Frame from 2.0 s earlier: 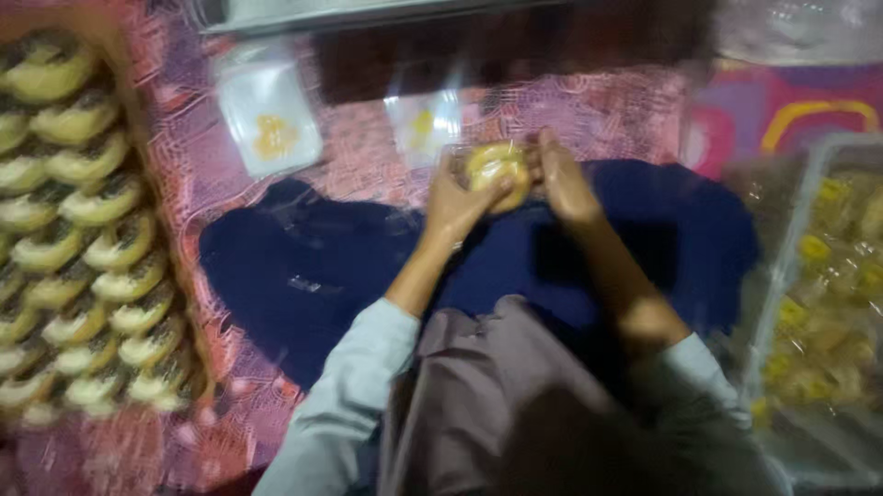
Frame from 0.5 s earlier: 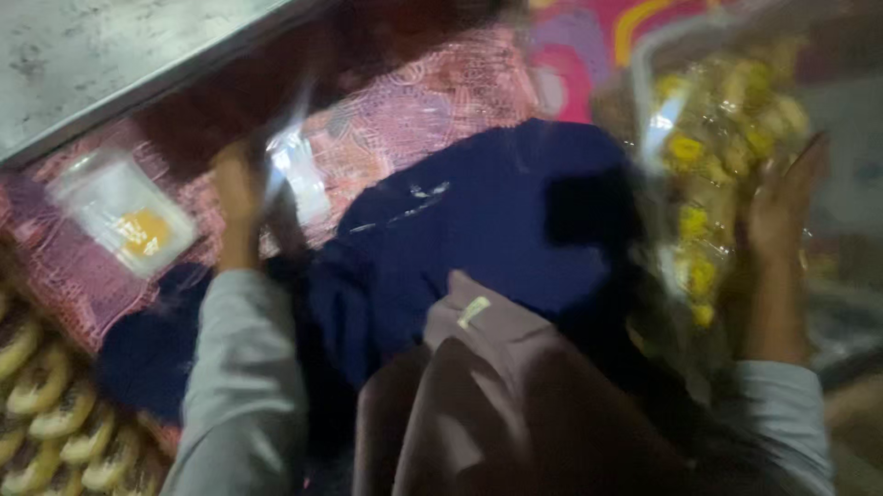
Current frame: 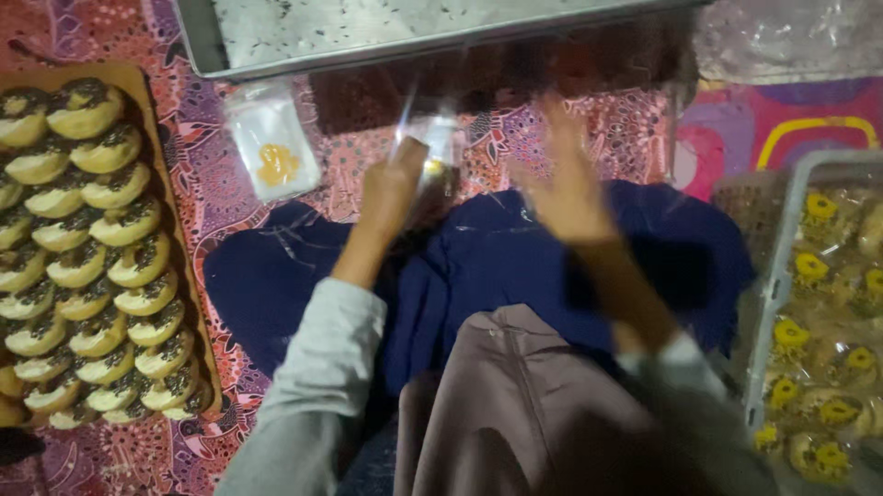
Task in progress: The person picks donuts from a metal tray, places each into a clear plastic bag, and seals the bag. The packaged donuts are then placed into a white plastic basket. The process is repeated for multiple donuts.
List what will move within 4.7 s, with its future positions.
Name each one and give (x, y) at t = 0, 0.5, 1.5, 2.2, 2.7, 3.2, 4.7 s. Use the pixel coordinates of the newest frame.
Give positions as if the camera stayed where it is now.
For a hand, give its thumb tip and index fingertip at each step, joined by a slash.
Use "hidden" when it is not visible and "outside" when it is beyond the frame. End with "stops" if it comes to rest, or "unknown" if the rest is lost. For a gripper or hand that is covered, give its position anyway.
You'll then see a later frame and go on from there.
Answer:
clear plastic bag with yellow logo: (428, 154) (393, 127) outside (228, 46) (245, 132) (261, 260) (307, 265)
chocolate sprinkle donut: hidden hidden outside (303, 68) (293, 126) (304, 248) (314, 269)
left hand: (417, 168)/(417, 156) (401, 138)/(389, 113) (222, 6)/outside (289, 42)/(265, 8) (337, 170)/(323, 160) (279, 272)/(266, 265) (261, 298)/(275, 299)
right hand: (524, 164)/(551, 118) (446, 159)/(428, 130) outside (323, 103)/(285, 26) (340, 149)/(290, 97) (320, 249)/(310, 229) (324, 244)/(324, 248)

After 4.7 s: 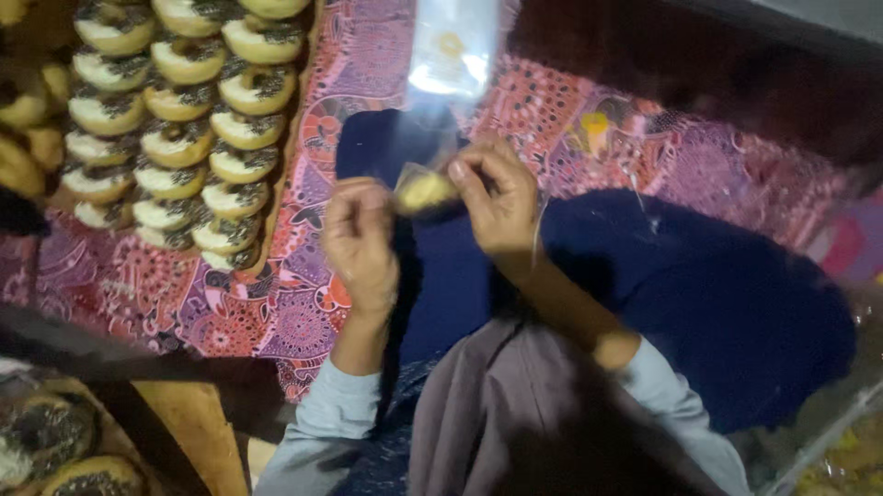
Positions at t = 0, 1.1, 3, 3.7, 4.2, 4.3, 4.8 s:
clear plastic bag with yellow logo: (428, 187) (607, 242) stops
chocolate sprinkle donut: (426, 193) (606, 242) stops
clear plastic bag with yellow logo: (595, 131) (617, 133) outside outside (437, 176) (415, 220) (400, 250)
chocolate sprinkle donut: hidden hidden outside outside (446, 164) (426, 219) (421, 240)
left hand: (372, 201)/(382, 208) (596, 124)/(604, 110) outside (684, 81)/(632, 11) (446, 208)/(443, 193) (392, 208)/(395, 203) (389, 220)/(391, 205)
right hand: (459, 176)/(455, 179) (651, 116)/(677, 101) outside (684, 53)/outside (472, 192)/(472, 159) (444, 213)/(446, 199) (396, 228)/(376, 201)

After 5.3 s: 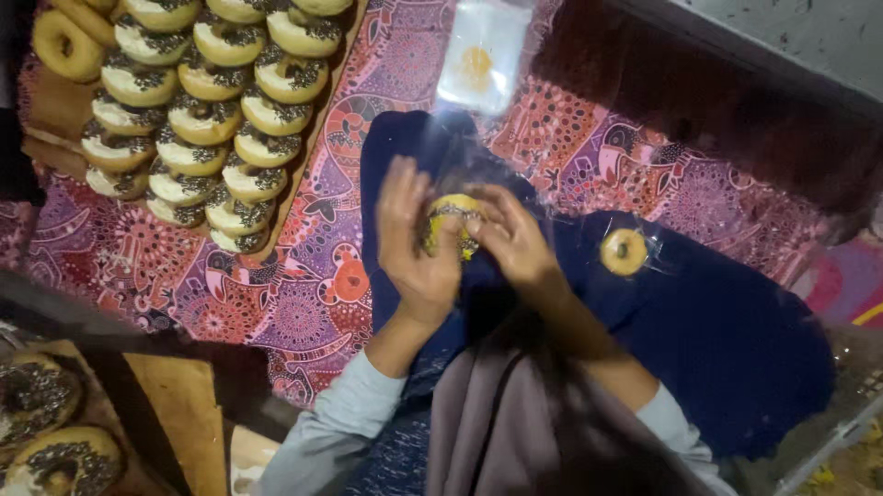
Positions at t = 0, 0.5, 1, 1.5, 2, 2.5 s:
clear plastic bag with yellow logo: (625, 251) (625, 251) (625, 251) (640, 226) (638, 251) (640, 262)
chocolate sprinkle donut: (624, 251) (624, 251) (624, 251) (639, 226) (633, 250) (635, 261)
clear plastic bag with yellow logo: (453, 225) (470, 209) (489, 248) (626, 231) (646, 259) (644, 275)
chocolate sprinkle donut: (453, 225) (469, 217) (488, 246) (626, 228) (642, 263) (644, 276)
left hand: (427, 207)/(415, 184) (439, 216)/(435, 222) (471, 270)/(465, 273) (622, 228)/(603, 216) (640, 281)/(643, 223) (626, 293)/(646, 218)
right hand: (478, 225)/(472, 194) (500, 199)/(497, 210) (515, 252)/(515, 239) (644, 217)/(651, 219) (747, 223)/(748, 224) (686, 241)/(677, 230)

